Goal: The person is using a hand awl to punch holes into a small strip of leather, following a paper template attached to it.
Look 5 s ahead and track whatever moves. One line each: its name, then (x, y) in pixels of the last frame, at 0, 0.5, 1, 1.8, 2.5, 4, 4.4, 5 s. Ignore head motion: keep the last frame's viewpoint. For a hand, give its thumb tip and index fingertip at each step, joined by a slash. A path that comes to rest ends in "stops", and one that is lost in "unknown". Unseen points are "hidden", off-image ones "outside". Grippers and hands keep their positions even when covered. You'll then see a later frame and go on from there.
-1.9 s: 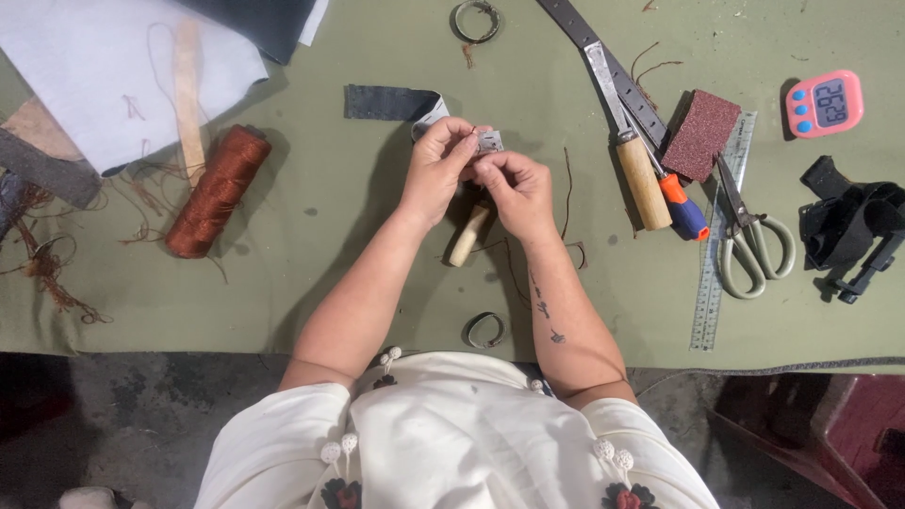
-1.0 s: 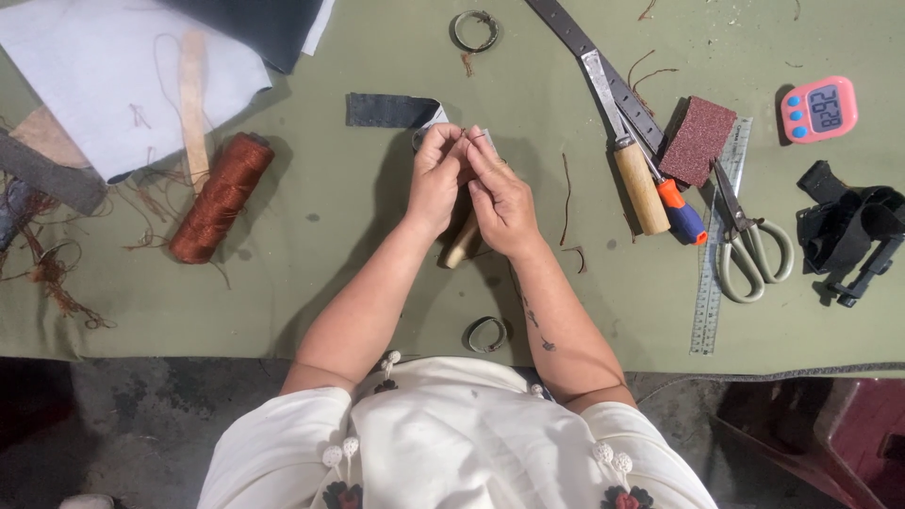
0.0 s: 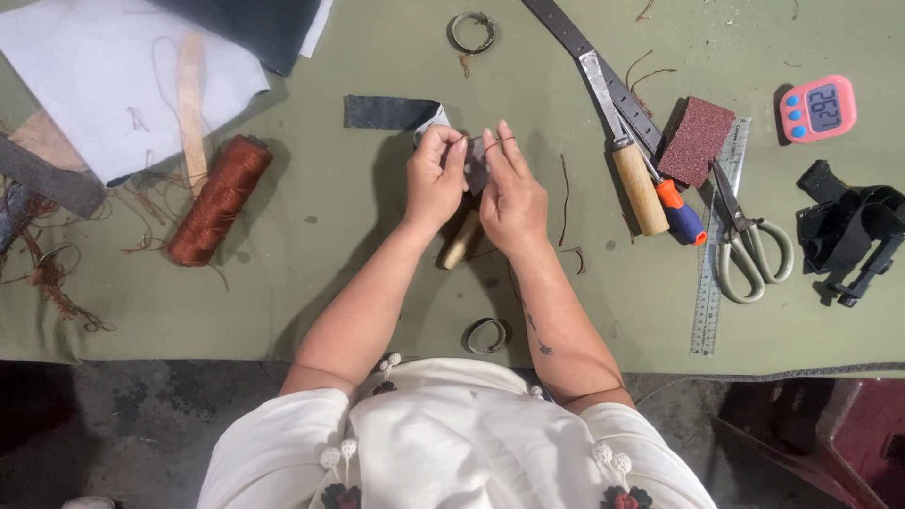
length of brown thread: (496, 141) (502, 138) (493, 133) (498, 134) (513, 157) (483, 145) (486, 143) (490, 142)
left hand: (461, 143)/(463, 145) (473, 150)/(475, 149) (478, 156)/(481, 154) (474, 151)/(476, 153) (460, 138)/(460, 138) (466, 145)/(468, 145) (469, 145)/(471, 147) (476, 162)/(478, 160)
right hand: (499, 176)/(484, 136) (520, 161)/(531, 121) (490, 166)/(496, 141) (494, 158)/(496, 162) (475, 182)/(462, 161) (481, 185)/(472, 146) (487, 181)/(477, 140) (491, 172)/(487, 159)

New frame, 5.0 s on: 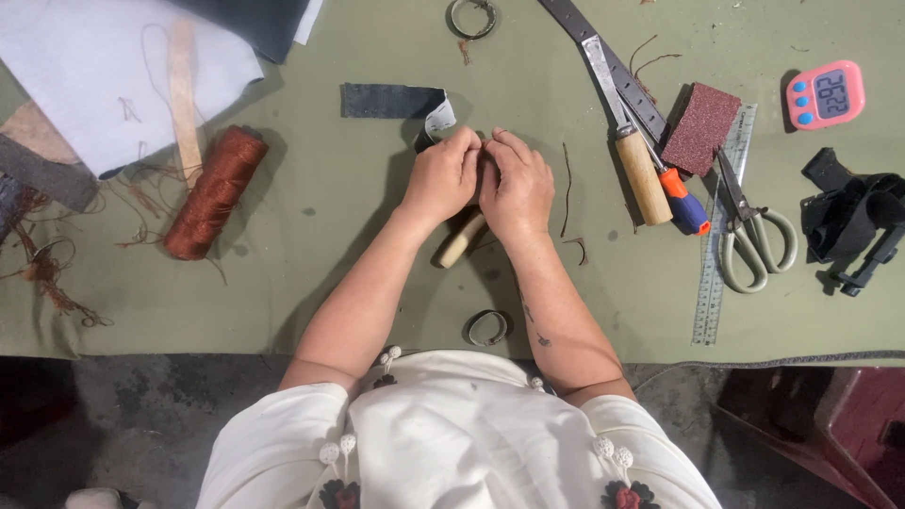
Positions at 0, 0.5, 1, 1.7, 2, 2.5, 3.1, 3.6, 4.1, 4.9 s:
length of brown thread: (489, 131) (492, 129) (479, 144) (490, 141) (490, 141) (491, 142) (490, 145) (488, 148) (487, 146) (480, 147)
left hand: (475, 151)/(476, 149) (466, 144)/(473, 138) (472, 143)/(471, 141) (476, 141)/(478, 141) (474, 136)/(477, 141) (468, 143)/(464, 120) (470, 143)/(463, 121) (474, 145)/(463, 125) (470, 138)/(460, 124) (473, 148)/(468, 127)
right hand: (490, 162)/(485, 149) (491, 158)/(488, 119) (479, 161)/(488, 162) (495, 154)/(489, 135) (491, 152)/(489, 134) (492, 151)/(492, 134) (487, 152)/(489, 136) (485, 156)/(485, 141) stops

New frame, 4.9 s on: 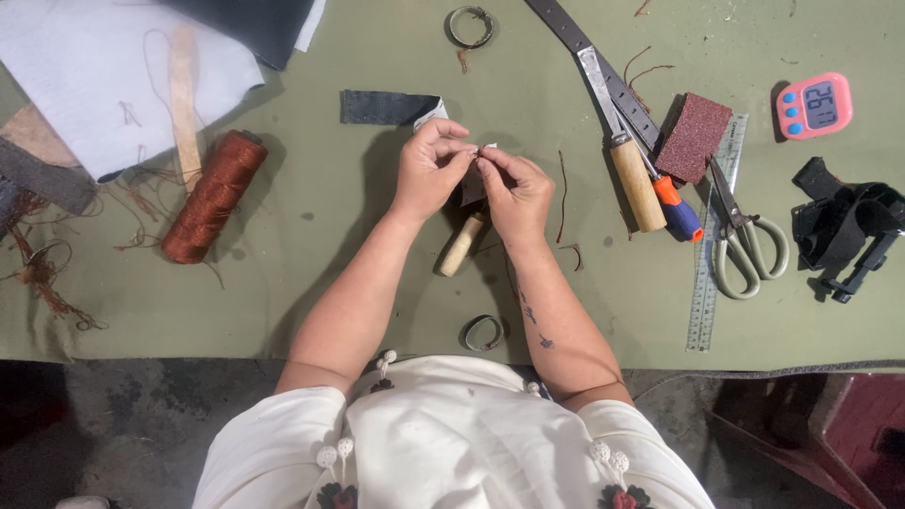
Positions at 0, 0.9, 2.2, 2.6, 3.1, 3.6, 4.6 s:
left hand: (471, 154)/(466, 134) (471, 159)/(468, 130) (474, 151)/(474, 144) (495, 167)/(481, 144) (473, 145)/(476, 146) (479, 158)/(478, 143) (467, 149)/(460, 136)
right hand: (479, 160)/(482, 149) (479, 161)/(484, 146) (485, 158)/(485, 161) (489, 158)/(486, 161) (481, 159)/(480, 161) (496, 153)/(491, 155) (470, 183)/(477, 182)

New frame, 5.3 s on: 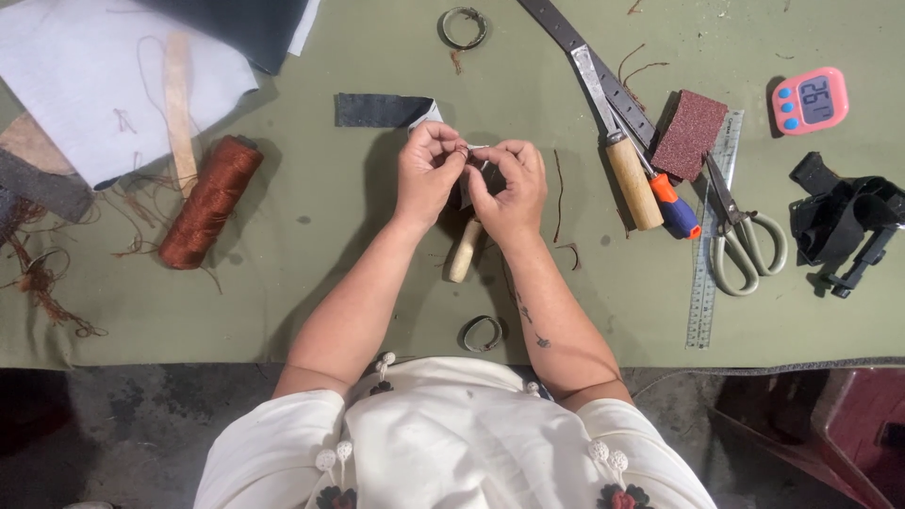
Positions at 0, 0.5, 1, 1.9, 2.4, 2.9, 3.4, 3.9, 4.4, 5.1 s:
length of brown thread: (465, 151) (478, 160) (475, 160) (473, 155) (474, 153) (472, 150) (475, 153) (483, 164) stops
left hand: (462, 149)/(456, 138) (472, 161)/(465, 139) (469, 159)/(462, 136) (471, 160)/(464, 134) (470, 160)/(463, 134) (468, 157)/(460, 131) (472, 165)/(469, 134) (471, 164)/(467, 137) (472, 165)/(484, 151) (475, 157)/(477, 152)
right hand: (469, 167)/(476, 157) (491, 154)/(491, 154) (488, 162)/(484, 159) (483, 159)/(484, 158) (475, 162)/(483, 152) (474, 163)/(481, 158) (480, 159)/(484, 151) (498, 151)/(496, 156) (492, 154)/(490, 156) (494, 148)/(495, 147)

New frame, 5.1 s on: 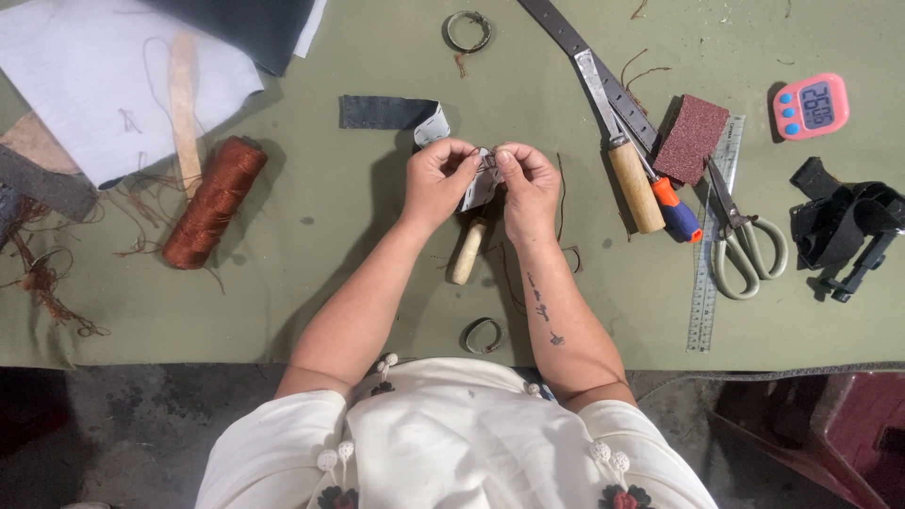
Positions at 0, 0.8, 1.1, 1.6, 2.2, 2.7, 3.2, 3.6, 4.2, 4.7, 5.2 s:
length of brown thread: (486, 163) (494, 156) (492, 156) (463, 143) (466, 152) (460, 151) (472, 152) (465, 151) (483, 158) (480, 159) (477, 162)
left hand: (478, 158)/(480, 153) (489, 164)/(490, 157) (491, 167)/(493, 158) (462, 139)/(461, 135) (468, 142)/(464, 138) (459, 138)/(455, 136) (473, 147)/(471, 143) (461, 139)/(459, 136) (457, 136)/(453, 135) (451, 132)/(448, 134) (464, 142)/(460, 138)
right hand: (497, 150)/(498, 149) (498, 151)/(497, 150) (496, 154)/(495, 154) (453, 177)/(467, 174) (460, 175)/(473, 178) (463, 177)/(466, 172) (464, 173)/(476, 173) (472, 166)/(471, 169) (520, 169)/(518, 177) (524, 165)/(521, 172) (525, 163)/(522, 170)

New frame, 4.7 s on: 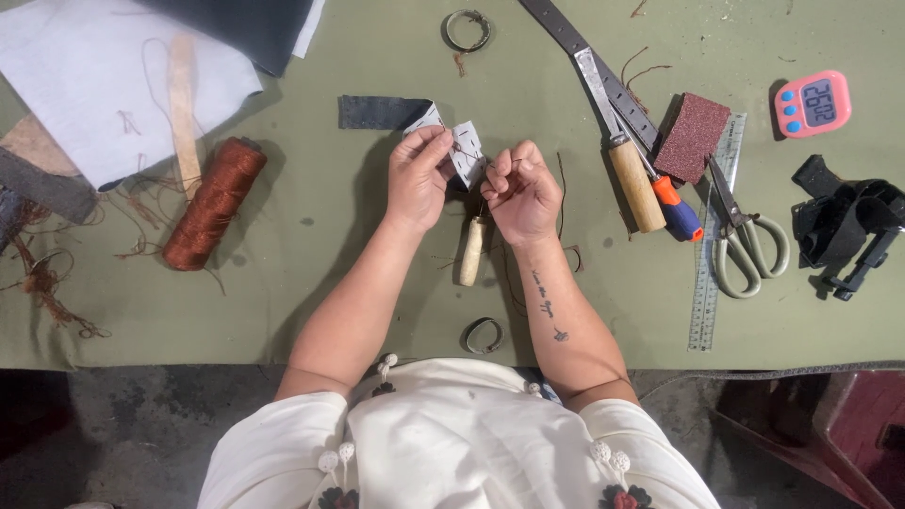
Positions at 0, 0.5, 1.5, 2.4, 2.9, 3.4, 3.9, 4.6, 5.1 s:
length of brown thread: (479, 158) (476, 161) (475, 158) (480, 164) (475, 159) (469, 154) (470, 151) (465, 151) (456, 147)
left hand: (450, 131)/(447, 133) (463, 141)/(459, 137) (472, 152)/(464, 135) (480, 155)/(478, 147) (470, 144)/(474, 142) (460, 137)/(463, 135) (452, 131)/(453, 129) (447, 129)/(448, 130) (423, 125)/(427, 126)
right hand: (523, 164)/(521, 170) (524, 161)/(521, 169) (486, 155)/(485, 156) (486, 156)/(484, 160) (485, 154)/(485, 156) (472, 163)/(488, 152) (486, 155)/(491, 149) (484, 154)/(488, 156) (484, 159)/(486, 162)

